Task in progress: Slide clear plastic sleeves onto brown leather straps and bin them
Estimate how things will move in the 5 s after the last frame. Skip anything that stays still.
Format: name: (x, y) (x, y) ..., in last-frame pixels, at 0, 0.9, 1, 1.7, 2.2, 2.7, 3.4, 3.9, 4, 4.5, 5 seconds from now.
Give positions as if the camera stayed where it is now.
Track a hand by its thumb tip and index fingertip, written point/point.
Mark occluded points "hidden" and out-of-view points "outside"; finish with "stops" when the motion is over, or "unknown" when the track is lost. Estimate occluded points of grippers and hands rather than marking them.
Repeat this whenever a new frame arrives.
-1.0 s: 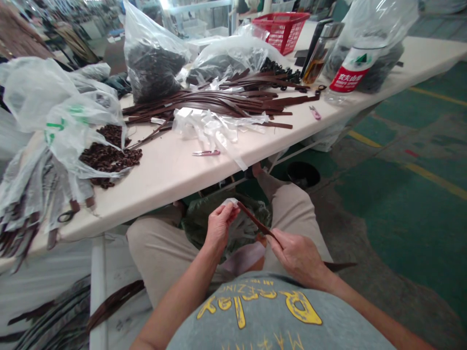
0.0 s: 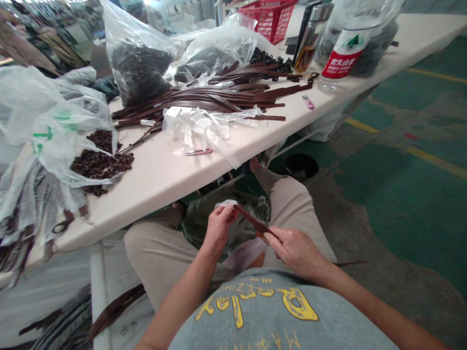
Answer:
clear plastic sleeve: (226, 204) (231, 208) (221, 204) (235, 212) (236, 209) (234, 209) (234, 209) (238, 209) (238, 208) (249, 216) (241, 210)
left hand: (233, 204)/(235, 206) (230, 202)/(232, 204) (224, 200)/(225, 201) (235, 206)/(235, 207) (246, 212)/(245, 213) (246, 212)/(243, 210) (243, 210)/(241, 211) (255, 220)/(253, 220) (252, 217)/(250, 217) stops
right hand: (266, 233)/(267, 245) (261, 235)/(266, 247) (268, 237)/(275, 251) (263, 235)/(269, 248) (263, 234)/(267, 246) (261, 236)/(266, 247) (261, 233)/(265, 244) (259, 229)/(262, 241) (262, 231)/(264, 242) (264, 232)/(267, 244) (265, 233)/(268, 245)

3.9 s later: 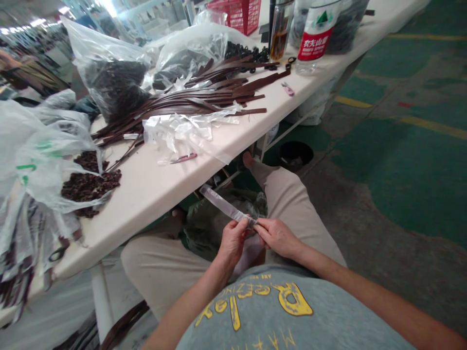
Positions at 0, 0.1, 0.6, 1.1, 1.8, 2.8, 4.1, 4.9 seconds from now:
brown leather strap: (252, 223) (253, 223) (259, 226) (257, 227) (260, 230) (251, 221) (262, 217) (282, 217)
clear plastic sleeve: (229, 209) (230, 208) (241, 214) (233, 210) (233, 217) (239, 212) (279, 218) (303, 217)
left hand: (247, 218)/(247, 217) (244, 216)/(244, 215) (244, 216)/(246, 218) (243, 215)/(245, 216) (232, 209)/(233, 210) (249, 218)/(251, 218) (236, 213)/(237, 208) (246, 217)/(247, 227)
right hand: (253, 226)/(258, 238) (256, 228)/(260, 239) (258, 228)/(263, 240) (259, 229)/(264, 241) (263, 232)/(268, 244) (252, 225)/(256, 237) (281, 225)/(272, 212) (248, 221)/(246, 216)

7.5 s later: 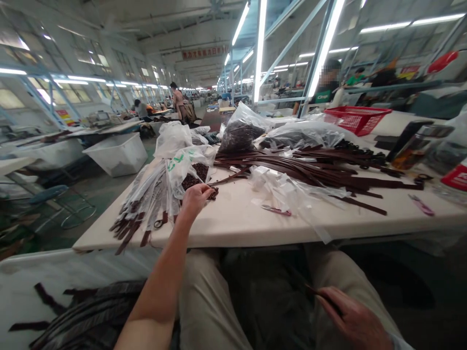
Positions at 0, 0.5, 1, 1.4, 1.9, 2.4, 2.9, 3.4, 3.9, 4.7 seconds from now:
brown leather strap: (314, 292) (327, 297) (343, 304) (360, 311) (390, 325) (396, 338) (400, 345) outside outside outside
clear plastic sleeve: (400, 343) outside outside outside (409, 334) (414, 348) outside outside hidden hidden
small brown keeper loop: hidden hidden (219, 190) (281, 253) (293, 267) (306, 278) (306, 276) (309, 279) (303, 276) (321, 297)
left hand: (212, 191)/(212, 194) (205, 195)/(209, 194) (222, 188)/(219, 189) (284, 247)/(280, 245) (293, 255)/(297, 263) (304, 275)/(303, 272) (305, 273)/(305, 271) (309, 284)/(309, 280) (306, 279)/(304, 273) (325, 306)/(321, 293)

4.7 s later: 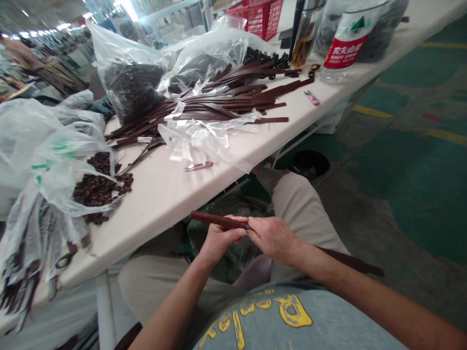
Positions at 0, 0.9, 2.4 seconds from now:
brown leather strap: (310, 248) (423, 143) (252, 227)
clear plastic sleeve: hidden (382, 215) (263, 228)
left hand: (246, 232)/(246, 221) (254, 237)/(261, 224) (229, 218)/(231, 215)
right hand: (244, 229)/(248, 230) (391, 159)/(368, 165) (291, 241)/(304, 249)

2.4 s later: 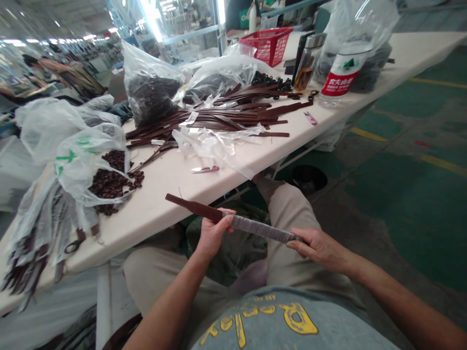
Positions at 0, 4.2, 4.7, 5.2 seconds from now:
small brown keeper loop: hidden hidden (131, 173) (162, 188)
left hand: (231, 217)/(233, 214) (154, 188)/(154, 185) (136, 179)/(138, 175) (158, 187)/(160, 184)

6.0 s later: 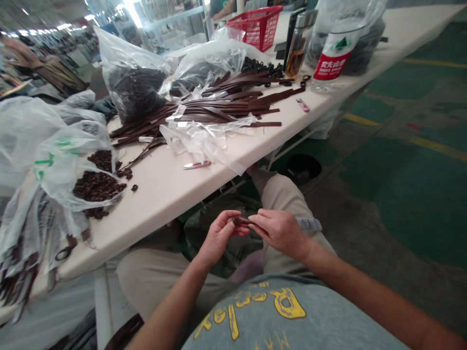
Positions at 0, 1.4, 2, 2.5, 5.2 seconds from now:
brown leather strap: (298, 224) (310, 238) (256, 231) (256, 231) hidden
clear plastic sleeve: (308, 225) (324, 239) (339, 255) (343, 260) hidden
small brown keeper loop: (236, 221) (241, 224) (245, 226) (240, 225) hidden
left hand: (237, 221)/(240, 215) (238, 224)/(244, 221) (245, 227)/(248, 223) (240, 226)/(243, 222) unknown
right hand: (251, 223)/(251, 224) (255, 233)/(259, 230) (252, 238)/(251, 233) (262, 238)/(266, 243) (283, 225)/(280, 225)

